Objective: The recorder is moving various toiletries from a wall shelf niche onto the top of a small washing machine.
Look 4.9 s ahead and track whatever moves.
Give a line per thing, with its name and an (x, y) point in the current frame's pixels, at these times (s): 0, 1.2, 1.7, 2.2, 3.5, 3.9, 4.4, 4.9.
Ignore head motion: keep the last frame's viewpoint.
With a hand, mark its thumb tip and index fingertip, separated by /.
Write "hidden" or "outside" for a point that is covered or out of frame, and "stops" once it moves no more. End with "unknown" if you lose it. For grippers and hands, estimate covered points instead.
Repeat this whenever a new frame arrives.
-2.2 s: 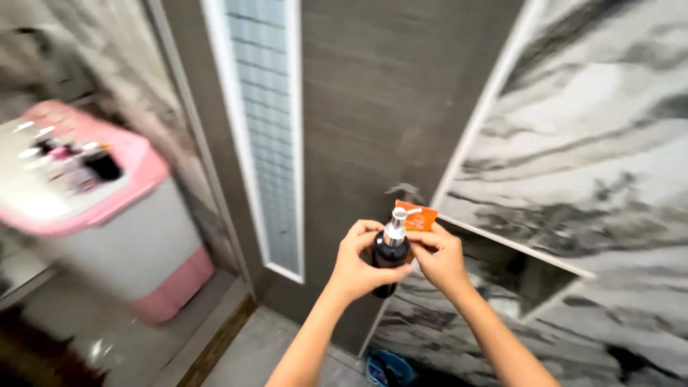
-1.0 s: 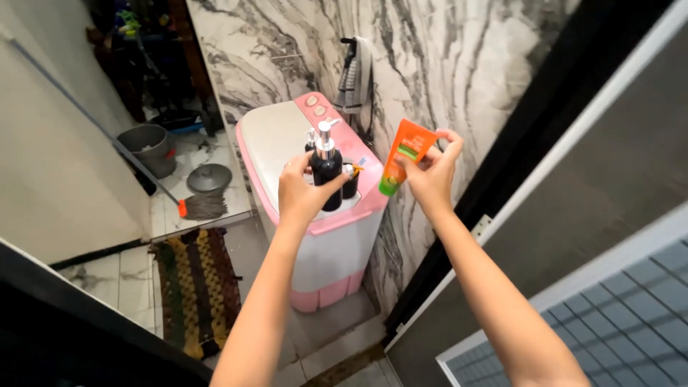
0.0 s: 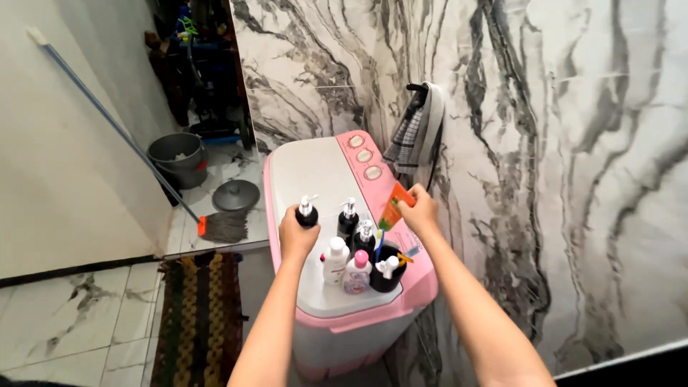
black pump bottle: (306, 219) (305, 228) (256, 238) hidden hidden hidden hidden hidden
orange tube with green cap: (396, 205) (357, 233) (357, 233) hidden hidden hidden hidden hidden
left hand: (318, 223)/(301, 206) (307, 224)/(272, 197) (468, 292)/(464, 223) unknown
right hand: (400, 198)/(409, 197) (399, 201)/(409, 194) (497, 273)/(510, 256) unknown

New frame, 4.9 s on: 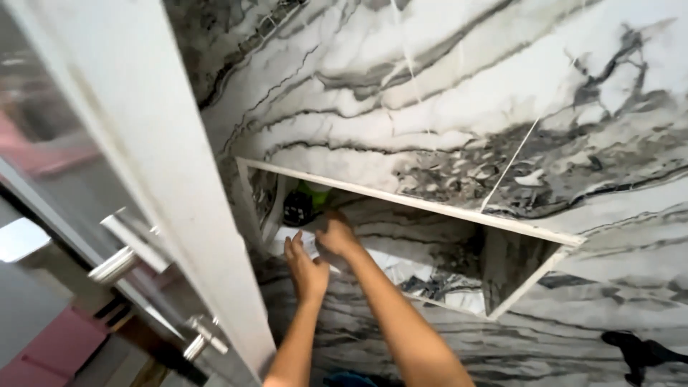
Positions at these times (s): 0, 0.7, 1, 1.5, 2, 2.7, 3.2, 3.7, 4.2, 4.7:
small black patterned box: (298, 209) (302, 216) (318, 236) (306, 264) (325, 278) (339, 290) (334, 303) (329, 314) (325, 309) (328, 303)
white and pink Veet tube: hidden hidden hidden hidden hidden (332, 231) (325, 247) (312, 256) (301, 253) (302, 252)
round translucent white container: hidden (325, 190) (325, 190) (322, 192) (318, 195) (356, 255) (346, 264) (334, 271) (323, 267) (322, 264)
lime green lidded container: (315, 196) (315, 196) (315, 196) (315, 196) (315, 196) (315, 196) (315, 196) (315, 196) (326, 208) (331, 209)
left hand: (318, 259)/(301, 233) (309, 257)/(289, 245) (303, 242)/(286, 242) (289, 259)/(288, 252) (305, 265)/(311, 257) (341, 253)/(310, 232) (338, 266)/(332, 254) (326, 276)/(323, 270) (319, 271)/(314, 264) (318, 266)/(308, 260)
right hand: (317, 231)/(323, 206) (302, 226)/(307, 203) (317, 245)/(327, 213) (333, 192)/(340, 185) (321, 205)/(331, 184) (377, 244)/(369, 252) (361, 250)/(354, 260) (328, 234)/(324, 213) (329, 235)/(327, 214) (318, 244)/(315, 213)

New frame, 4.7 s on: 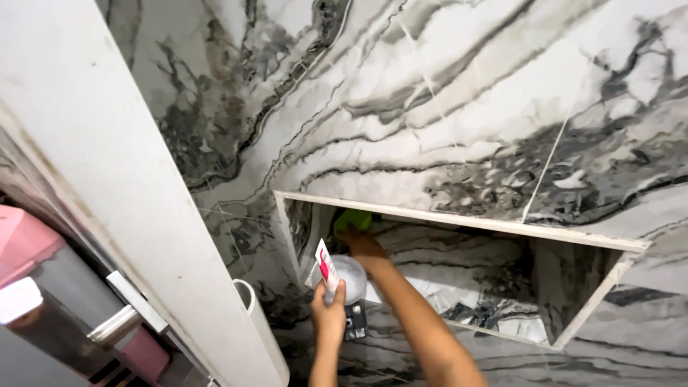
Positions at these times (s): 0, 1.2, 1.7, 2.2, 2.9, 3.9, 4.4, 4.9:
small black patterned box: (355, 320) (370, 333) outside hidden outside outside outside outside
white and pink Veet tube: (326, 269) (344, 259) (310, 350) outside outside outside outside outside
round translucent white container: (346, 279) (359, 277) hidden hidden hidden hidden outside outside
lime green lidded container: (351, 224) (408, 282) hidden hidden hidden outside outside outside
left hand: (342, 282)/(333, 277) (361, 282)/(361, 277) outside outside outside outside outside outside
right hand: (342, 260)/(338, 230) (398, 298)/(418, 265) outside/(442, 326) outside outside outside outside outside

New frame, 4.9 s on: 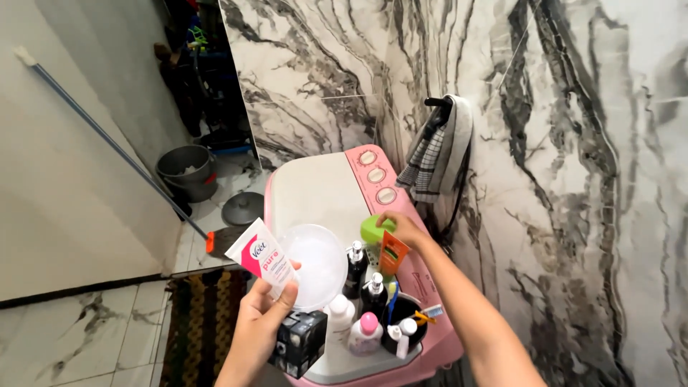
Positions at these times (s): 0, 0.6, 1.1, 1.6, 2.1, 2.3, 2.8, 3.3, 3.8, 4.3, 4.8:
small black patterned box: hidden (309, 274) (323, 258) (283, 238) (303, 243) (313, 249) (289, 286) (288, 310) (286, 296) stops
white and pink Veet tube: (264, 259) (291, 233) (323, 197) (308, 187) (330, 191) (346, 200) (417, 196) (400, 242) (380, 266) hidden hidden
round translucent white container: (312, 266) (327, 240) (332, 204) (351, 205) (334, 220) stops
lime green lidded container: (376, 231) (354, 245) (354, 245) (354, 245) (354, 245) (354, 245) (354, 245) (354, 245) (354, 245) (354, 245) hidden
left hand: (292, 287)/(296, 268) (315, 259)/(318, 244) (342, 224)/(341, 209) (324, 212)/(323, 203) (342, 218)/(340, 209) (354, 226)/(352, 215) (302, 261)/(310, 267) (277, 297)/(287, 307) (275, 291)/(286, 299) (272, 277)/(269, 280) (455, 287)/(470, 221)
right hand: (378, 244)/(380, 226) (363, 205)/(357, 208) (376, 202)/(369, 204) (401, 207)/(394, 212) (397, 212)/(413, 197) (375, 189)/(366, 163) (409, 201)/(415, 195) (400, 242)/(401, 231) (384, 268)/(376, 262) (404, 261)/(398, 244) (498, 297)/(553, 264)

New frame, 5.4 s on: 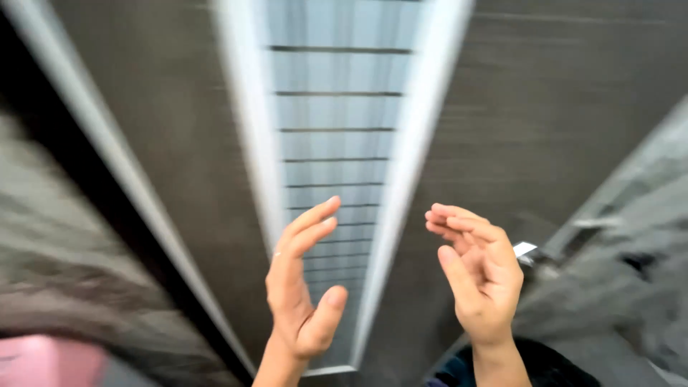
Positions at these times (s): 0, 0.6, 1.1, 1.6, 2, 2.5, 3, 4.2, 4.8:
left hand: (343, 290)/(328, 224) outside (642, 241)/(641, 225) (604, 237)/(555, 215) (617, 256)/(587, 238) (513, 261)/(495, 250) (481, 255)/(468, 246) (481, 259)/(471, 250) (496, 288)/(497, 265)
right hand: (444, 250)/(453, 222) outside outside (658, 233)/(651, 217) (613, 242)/(606, 228) (494, 242)/(489, 233) (455, 217)/(450, 210) (446, 220)/(443, 211) (538, 282)/(525, 280)

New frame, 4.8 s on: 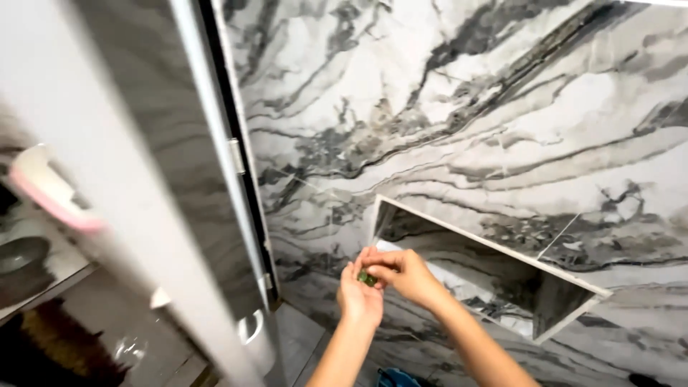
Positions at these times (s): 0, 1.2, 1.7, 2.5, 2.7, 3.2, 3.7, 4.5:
tiny dark green item: (368, 278) (169, 259) (170, 202) (191, 150) hidden hidden hidden hidden
left hand: (349, 265)/(368, 249) (158, 250)/(174, 228) (154, 196)/(176, 183) (126, 157)/(139, 148) (120, 153)/(129, 143) (125, 155)/(131, 146) (130, 147)/(136, 139) (122, 143)/(127, 134)
right hand: (373, 272)/(365, 265) (169, 257)/(150, 232) (165, 205)/(161, 194) (191, 146)/(189, 145) (195, 150)/(195, 149) (196, 175)/(193, 172) (184, 176)/(183, 174) (158, 120)/(158, 117)

